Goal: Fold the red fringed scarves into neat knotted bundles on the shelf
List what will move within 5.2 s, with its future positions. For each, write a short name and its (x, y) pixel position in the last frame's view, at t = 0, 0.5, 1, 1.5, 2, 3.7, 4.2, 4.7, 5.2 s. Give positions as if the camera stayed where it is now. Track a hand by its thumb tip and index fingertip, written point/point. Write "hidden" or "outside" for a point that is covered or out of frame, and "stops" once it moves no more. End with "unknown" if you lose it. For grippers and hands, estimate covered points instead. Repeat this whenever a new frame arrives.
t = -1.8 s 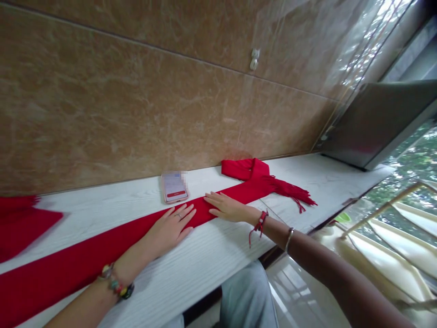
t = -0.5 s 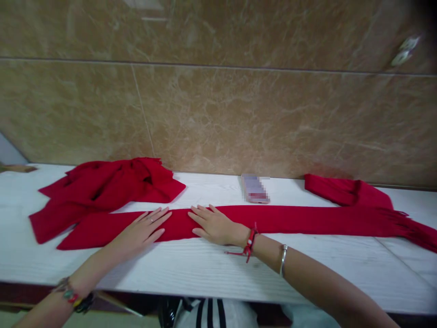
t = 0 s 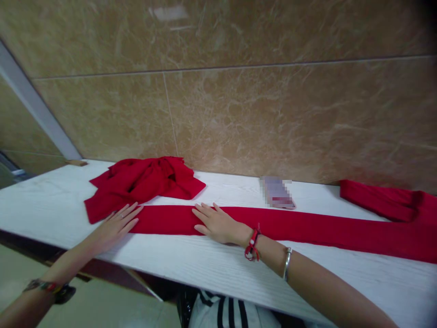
long red fringed scarf: (256, 221) (256, 221) (256, 221) (256, 221) (256, 221) (256, 221) (243, 215) (234, 211) (258, 221)
left hand: (130, 222)/(139, 209) (122, 224)/(128, 211) (122, 223)/(130, 211) (160, 221)/(166, 209) (233, 216)/(233, 203) (347, 233)/(354, 225) (300, 232)/(303, 220) (286, 235)/(289, 223) (306, 245)/(306, 230)
right hand: (195, 228)/(193, 210) (138, 233)/(141, 214) (170, 231)/(170, 215) (210, 226)/(207, 209) (255, 226)/(250, 208) unknown

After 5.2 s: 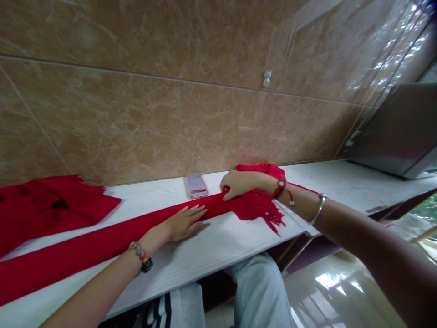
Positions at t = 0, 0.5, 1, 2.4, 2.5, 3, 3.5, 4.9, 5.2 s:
long red fringed scarf: (160, 220) (157, 225) (168, 213) (181, 201) (184, 202) (191, 204) (151, 223) (127, 214) (155, 198)
left hand: (205, 223)/(209, 212) (133, 220)/(133, 218) (142, 212)/(139, 214) (142, 210)/(144, 203) (157, 201)/(161, 200) (184, 209)/(186, 205) (79, 231)/(87, 224) (62, 188)/(60, 185) (83, 181)/(78, 181)
right hand: (226, 200)/(223, 199) (220, 195)/(221, 192) (230, 189)/(227, 187) (212, 201)/(208, 200) (207, 192)/(204, 190) (208, 201)/(201, 195) (203, 208)/(199, 206) (180, 212)/(179, 205) (205, 178)/(205, 177)

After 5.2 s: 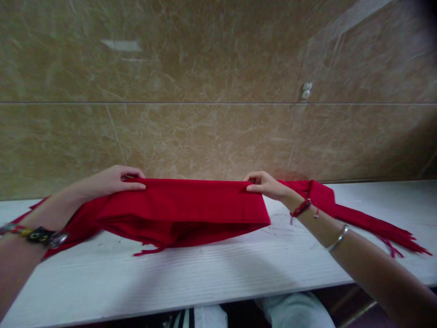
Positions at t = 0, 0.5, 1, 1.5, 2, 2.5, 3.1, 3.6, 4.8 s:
long red fringed scarf: (191, 205) (196, 214) (211, 215) (211, 224) (214, 218) (218, 217) (213, 218) (213, 218) (215, 225)
left hand: (148, 187)/(143, 186) (135, 179)/(127, 179) (141, 200)/(132, 207) (154, 215)/(154, 212) (252, 229)/(256, 218) (258, 226)/(262, 216) (253, 226)/(261, 221) (254, 227)/(260, 221) (206, 231)/(208, 227)
right hand: (243, 192)/(241, 190) (273, 238)/(266, 230) (300, 195)/(307, 202) (277, 208)/(281, 206) (293, 208)/(289, 202) (305, 194)/(306, 193) (291, 213)/(283, 209) (283, 206)/(278, 194) (235, 227)/(228, 222)

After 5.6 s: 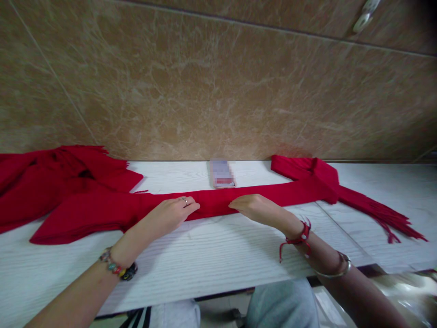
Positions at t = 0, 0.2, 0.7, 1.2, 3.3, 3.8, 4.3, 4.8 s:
long red fringed scarf: (210, 203) (210, 203) (209, 205) (209, 205) (220, 200) stops
left hand: (185, 210)/(197, 209) (180, 209)/(195, 209) (185, 217)/(189, 221) (187, 218)/(192, 221) unknown
right hand: (238, 207)/(230, 210) (236, 207)/(232, 209) (240, 211)/(237, 213) (242, 211)/(238, 213) (297, 194)/(290, 181) unknown

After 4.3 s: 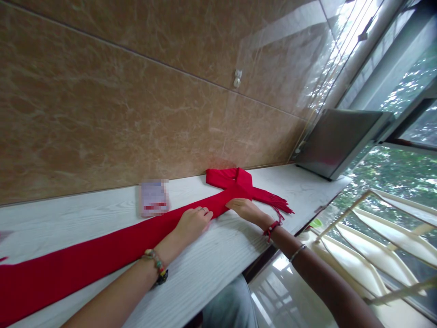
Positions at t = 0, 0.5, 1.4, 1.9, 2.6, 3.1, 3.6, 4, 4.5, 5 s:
long red fringed scarf: (147, 236) (144, 236) (63, 272) (67, 286) outside (2, 314) (8, 320) stops
left hand: (208, 222)/(210, 218) (209, 221)/(211, 222) (124, 276)/(148, 253) unknown
right hand: (228, 214)/(224, 207) (229, 210)/(227, 213) (195, 215)/(190, 203) outside outside outside outside outside unknown

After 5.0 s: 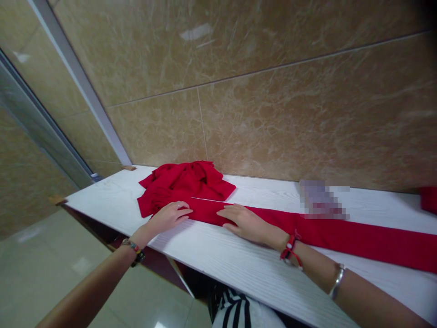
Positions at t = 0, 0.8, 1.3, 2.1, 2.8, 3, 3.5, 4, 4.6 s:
long red fringed scarf: (297, 227) (289, 226) (310, 219) (310, 219) (310, 219) (310, 219) (310, 219) (302, 218) (273, 214)
left hand: (187, 215)/(193, 211) (176, 215)/(181, 215) (196, 211)/(201, 201) (222, 216)/(221, 201) (305, 226)/(306, 211) (321, 226)/(322, 213) outside (433, 258)/(435, 244) (351, 249)/(356, 237)
right hand: (223, 226)/(215, 215) (208, 223)/(207, 224) (203, 230)/(200, 216) (310, 233)/(303, 214) outside outside outside outside outside/(430, 285)

